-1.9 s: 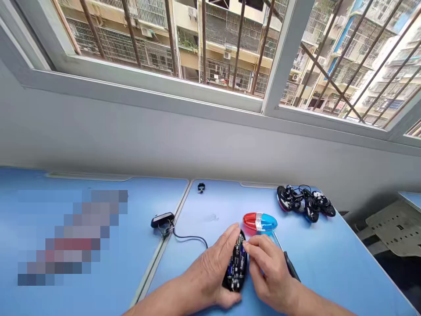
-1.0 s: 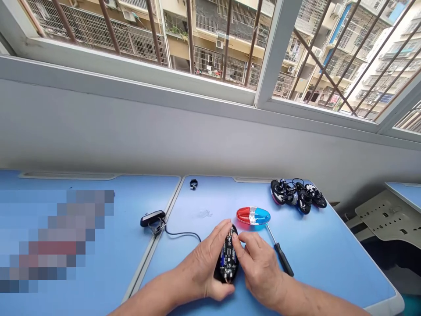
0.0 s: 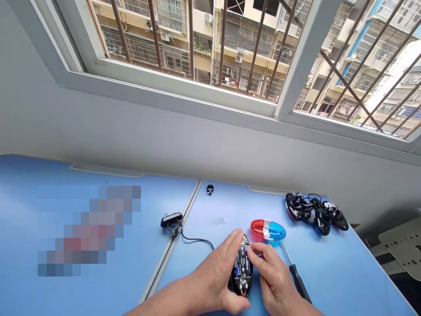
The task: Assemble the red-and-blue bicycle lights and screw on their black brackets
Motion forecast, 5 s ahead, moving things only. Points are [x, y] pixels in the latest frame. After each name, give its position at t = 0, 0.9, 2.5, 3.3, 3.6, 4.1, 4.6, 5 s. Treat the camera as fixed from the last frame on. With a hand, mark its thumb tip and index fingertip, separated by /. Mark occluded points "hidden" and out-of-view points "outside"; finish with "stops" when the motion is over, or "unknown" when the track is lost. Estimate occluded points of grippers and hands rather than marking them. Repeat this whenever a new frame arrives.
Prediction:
black oval bicycle light base with cable: [241, 266] [245, 260] [239, 255] stops
left hand: [242, 311]/[249, 240] [229, 293]/[242, 232] unknown
right hand: [264, 268]/[247, 251] [251, 282]/[251, 245] [258, 282]/[244, 246] [280, 225]/[273, 226] [275, 227]/[275, 235] [277, 229]/[276, 239] [279, 229]/[279, 240] [270, 253]/[270, 263]

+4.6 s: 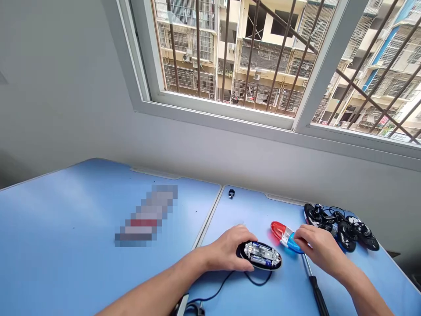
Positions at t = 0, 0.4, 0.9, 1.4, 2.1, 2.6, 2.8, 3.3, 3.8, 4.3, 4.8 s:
red-and-blue light cover: [287, 237] [285, 235] [283, 235] [286, 237] [284, 237] [282, 233] [282, 232] [283, 227] [276, 236] [272, 243] [270, 241]
left hand: [257, 274]/[259, 250] [251, 268]/[258, 248] [249, 263]/[257, 249] [246, 265]/[257, 250] [244, 264]/[256, 248] [245, 264]/[258, 248] [245, 264]/[258, 249] [246, 263]/[257, 247] [246, 264]/[260, 249] [251, 266]/[259, 248] [249, 263]/[260, 243]
right hand: [297, 237]/[297, 248] [288, 261]/[288, 271] [287, 233]/[284, 239] [285, 235]/[285, 240] [293, 233]/[292, 237] [289, 228]/[283, 224] [288, 226]/[282, 224] [292, 226]/[285, 223] [293, 241]/[279, 235] [281, 242]/[269, 234] [275, 238]/[266, 234]

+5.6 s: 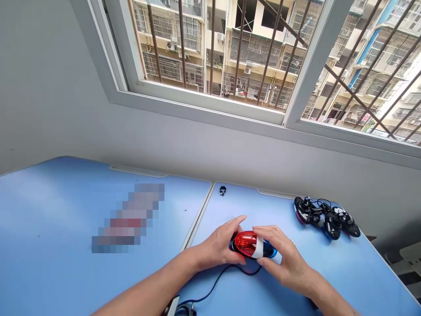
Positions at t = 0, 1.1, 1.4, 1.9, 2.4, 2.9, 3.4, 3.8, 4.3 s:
black oval bicycle light base with cable: [249, 249] [248, 251] [247, 252] [246, 251] [248, 250] [247, 249] [249, 241] [245, 242] [237, 223]
red-and-blue light cover: [255, 246] [253, 246] [251, 247] [251, 247] [251, 245] [250, 244] [251, 236] [248, 236] [238, 218]
left hand: [245, 265]/[248, 218] [243, 261]/[247, 243] [241, 261]/[247, 244] [242, 263]/[247, 243] [239, 256]/[250, 241] [238, 253]/[250, 239] [239, 245]/[254, 221] [242, 248]/[255, 220] [236, 231]/[243, 211]
right hand: [262, 258]/[252, 235] [259, 260]/[249, 235] [257, 262]/[246, 236] [258, 261]/[246, 237] [259, 267]/[254, 229] [261, 262]/[255, 238] [265, 237]/[262, 238] [264, 237]/[260, 238] [256, 236]/[252, 236]

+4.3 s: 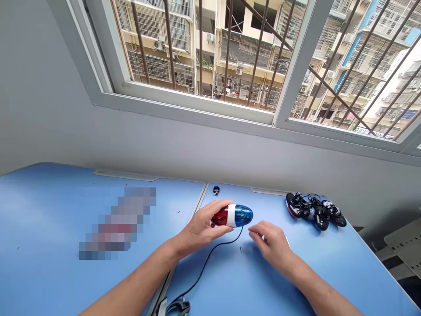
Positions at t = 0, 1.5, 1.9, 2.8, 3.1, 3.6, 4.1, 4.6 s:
black oval bicycle light base with cable: [230, 220] [236, 236] [239, 240] [239, 244] [239, 245] [239, 242] stops
red-and-blue light cover: [232, 215] [237, 230] [240, 230] hidden hidden hidden hidden hidden
left hand: [230, 228]/[236, 209] [234, 241]/[239, 226] [241, 237]/[239, 237] [231, 259]/[244, 240] [229, 256]/[246, 239] [229, 250]/[242, 238] [228, 252]/[239, 242] [230, 252]/[239, 242]
right hand: [250, 232]/[246, 233] [261, 249]/[256, 256] [256, 248]/[252, 253] [253, 251]/[257, 252] [252, 249]/[257, 252] [264, 231]/[265, 235] [258, 235]/[257, 241] [258, 235]/[254, 241]

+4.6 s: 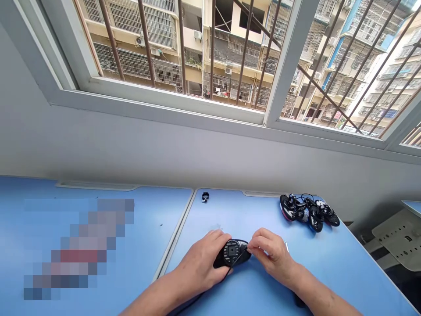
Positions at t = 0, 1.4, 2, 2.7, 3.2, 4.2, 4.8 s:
small metal screw: hidden hidden hidden [277, 260] [276, 259] [256, 254] [251, 252]
left hand: [222, 267]/[232, 254] [218, 268]/[233, 248] [218, 244]/[229, 246] [221, 267]/[236, 240] [209, 265]/[230, 244] [215, 274]/[236, 259] [215, 277]/[237, 261]
right hand: [252, 245]/[248, 252] [250, 259]/[241, 238] [248, 266]/[239, 269] [240, 288]/[226, 272] [283, 267]/[277, 260] [260, 254]/[260, 262] [255, 253]/[258, 263]

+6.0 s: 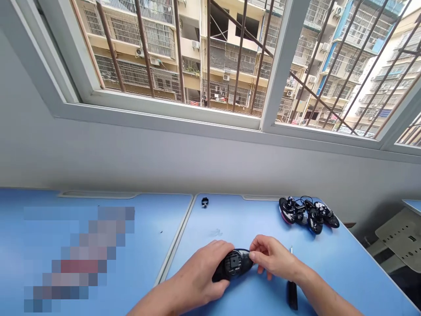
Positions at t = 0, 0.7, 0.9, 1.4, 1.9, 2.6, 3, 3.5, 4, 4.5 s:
black-handled screwdriver: [292, 283] [292, 283] [292, 283] [293, 279] [281, 240] [251, 223] [246, 226] [243, 230] [243, 232] [240, 229]
left hand: [218, 282]/[236, 265] [229, 280]/[239, 264] [224, 288]/[245, 255] [224, 285]/[238, 266] [225, 281]/[243, 258] [221, 280]/[236, 260] stops
right hand: [248, 258]/[249, 255] [242, 281]/[235, 254] [238, 292]/[231, 260] [301, 285]/[294, 295] [277, 236]/[277, 226] [256, 232]/[251, 218] [253, 237]/[250, 224] [252, 240]/[247, 227] [252, 240]/[247, 227] [257, 239]/[243, 219]

